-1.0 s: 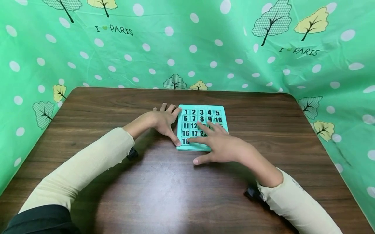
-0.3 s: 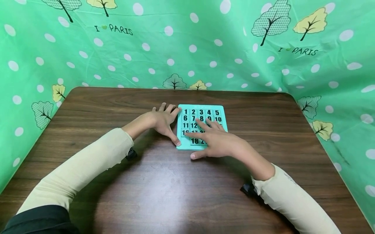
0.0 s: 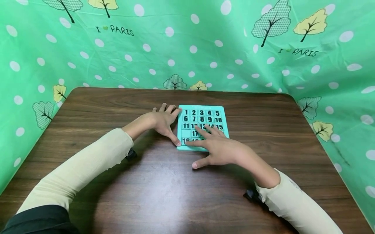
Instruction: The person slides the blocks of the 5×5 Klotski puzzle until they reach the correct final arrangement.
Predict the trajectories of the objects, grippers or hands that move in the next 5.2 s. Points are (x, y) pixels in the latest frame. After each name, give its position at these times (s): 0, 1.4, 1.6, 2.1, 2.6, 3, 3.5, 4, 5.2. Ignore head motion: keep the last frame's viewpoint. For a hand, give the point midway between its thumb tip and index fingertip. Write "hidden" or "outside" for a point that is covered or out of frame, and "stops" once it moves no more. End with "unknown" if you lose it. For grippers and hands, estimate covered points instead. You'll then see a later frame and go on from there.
number 18 tile: (195, 142) (195, 134) (195, 134) (195, 134) (195, 134) (195, 134) (196, 134) (203, 134) hidden
number 21 tile: (204, 142) (204, 142) (204, 142) (196, 141) stops
number 22 tile: (204, 134) (204, 134) (204, 134) (204, 134) (204, 141) stops
right hand: (195, 155) (202, 145) (207, 147) (205, 152) (209, 151) (203, 146) (208, 144) (207, 144) (195, 153)

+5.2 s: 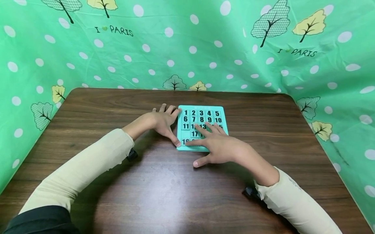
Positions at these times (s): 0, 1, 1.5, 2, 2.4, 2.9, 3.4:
number 16 tile: (186, 142) (186, 134) stops
number 21 tile: (195, 142) (195, 142) (186, 142) stops
number 22 tile: (204, 142) (204, 142) (201, 142) (198, 142) (194, 142) stops
number 23 tile: (213, 143) (213, 143) (213, 143) (213, 143) (213, 143) (204, 142) (203, 143)
right hand: (195, 153) (209, 152) (200, 153) (209, 153) (210, 153) (215, 154) (229, 154)

